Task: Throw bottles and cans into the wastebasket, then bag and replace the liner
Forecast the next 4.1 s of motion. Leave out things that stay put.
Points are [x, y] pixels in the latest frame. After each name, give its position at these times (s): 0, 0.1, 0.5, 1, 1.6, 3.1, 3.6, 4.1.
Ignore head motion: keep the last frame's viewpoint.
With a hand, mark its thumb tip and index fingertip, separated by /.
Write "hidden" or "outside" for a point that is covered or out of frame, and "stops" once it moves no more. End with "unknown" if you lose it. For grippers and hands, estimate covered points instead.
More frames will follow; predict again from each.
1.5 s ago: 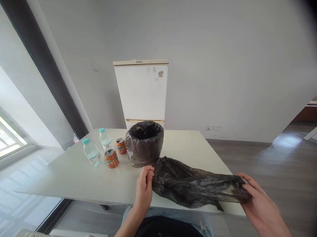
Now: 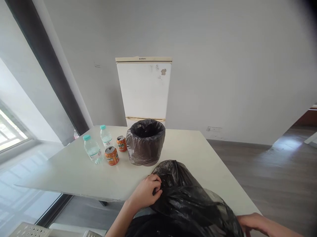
loose black trash bag: [191, 201] [188, 201] [178, 198] [175, 195] [189, 172] [174, 166] [184, 173] [177, 172]
left hand: [139, 194]/[139, 194] [137, 192]/[144, 184] [136, 180]/[143, 183] [134, 174]/[141, 176] [144, 176]/[149, 170] [183, 186]/[182, 169] [173, 176]/[162, 162] [183, 187]/[177, 165]

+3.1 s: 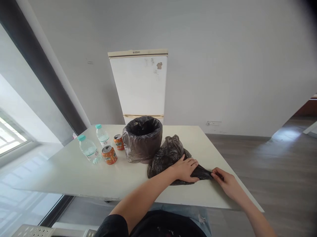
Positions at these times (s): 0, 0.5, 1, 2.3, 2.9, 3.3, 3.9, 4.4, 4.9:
loose black trash bag: [173, 161] [183, 169] [176, 168] [191, 171] [191, 169] [192, 171] [193, 171] [187, 171] [187, 170]
left hand: [182, 182]/[181, 165] [171, 171]/[161, 158] [182, 183]/[176, 161] [154, 181]/[151, 166] [177, 181]/[167, 161] [164, 177]/[160, 163] [157, 176]/[154, 162] [198, 177]/[191, 161] [193, 173]/[187, 161]
right hand: [192, 174]/[196, 179] [204, 176]/[205, 179] [181, 178]/[178, 161] [210, 170]/[205, 166] [172, 172]/[166, 160] [176, 174]/[170, 160] [191, 167]/[186, 158] stops

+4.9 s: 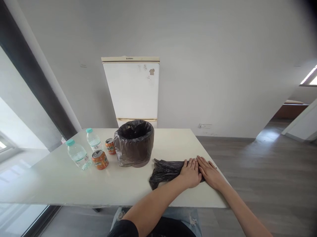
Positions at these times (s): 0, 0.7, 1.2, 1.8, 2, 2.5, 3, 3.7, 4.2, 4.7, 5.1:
loose black trash bag: [177, 171] [181, 171] [183, 172] [184, 171] [185, 171] [168, 170] [171, 170] [165, 170] stops
left hand: [182, 173]/[177, 162] [145, 171]/[144, 160] [143, 169]/[143, 159] [142, 171]/[142, 159] [142, 171]/[142, 160] [142, 170]/[143, 159] [139, 163]/[140, 157] [139, 167]/[142, 160] [148, 174]/[148, 162] stops
right hand: [181, 168]/[176, 160] [180, 167]/[176, 158] [187, 163]/[193, 162] [189, 165]/[195, 167] [190, 166]/[194, 166] [152, 165]/[151, 153] [137, 180]/[140, 162] [147, 173]/[146, 161] [148, 173]/[146, 161] [152, 169]/[148, 160] [150, 170]/[148, 160]

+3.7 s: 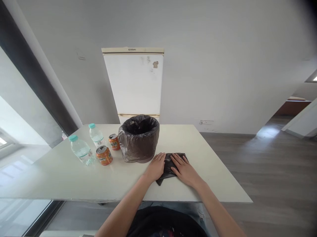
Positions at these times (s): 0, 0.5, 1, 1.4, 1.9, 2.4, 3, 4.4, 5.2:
loose black trash bag: [170, 166] [172, 165] [173, 166] [173, 166] [173, 166] [173, 177] [176, 182] [174, 173] [173, 175]
left hand: [143, 163]/[146, 156] [154, 169]/[152, 157] [152, 170]/[152, 158] [152, 170]/[152, 158] [146, 167]/[148, 163] [144, 210]/[149, 189] [142, 186]/[145, 188] [155, 180]/[154, 168] [154, 184]/[152, 166]
right hand: [152, 169]/[150, 157] [153, 168]/[151, 157] [157, 164]/[153, 156] [155, 165]/[153, 156] [162, 163]/[158, 159] [166, 196]/[162, 180] [170, 202]/[164, 190] [155, 180]/[152, 165] [156, 182]/[153, 164]

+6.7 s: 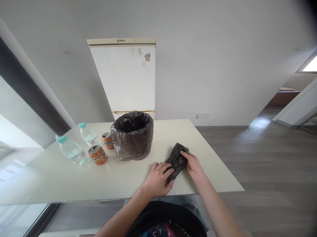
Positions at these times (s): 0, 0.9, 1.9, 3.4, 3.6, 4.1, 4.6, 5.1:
loose black trash bag: [176, 162] [166, 167] [161, 171] [194, 159] [193, 160] [192, 158] [191, 157] [194, 159]
left hand: [153, 182]/[156, 172] [149, 179]/[152, 176] [132, 166]/[136, 171] [138, 169]/[144, 171] stops
right hand: [162, 152]/[162, 152] [151, 169]/[142, 157] [139, 187]/[131, 171] [180, 150]/[174, 145] [167, 154]/[164, 147] unknown

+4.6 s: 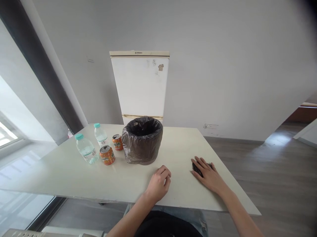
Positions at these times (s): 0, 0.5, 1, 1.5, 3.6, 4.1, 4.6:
clear plastic bottle with teal cap: [87, 149] [87, 149] [87, 149] [87, 149] [160, 134] [158, 137] [161, 136]
wastebasket with black liner: [143, 140] [143, 140] [143, 140] [144, 141] [155, 147] stops
left hand: [146, 178]/[151, 180] [145, 176]/[150, 179] [146, 177]/[151, 180] [109, 157]/[105, 152] [139, 123]/[137, 118] [135, 129]/[138, 124] [134, 134]/[140, 128]
right hand: [174, 172]/[173, 160] [172, 171]/[172, 156] [148, 143]/[148, 144] [145, 142]/[140, 142] [150, 141]/[147, 145] stops

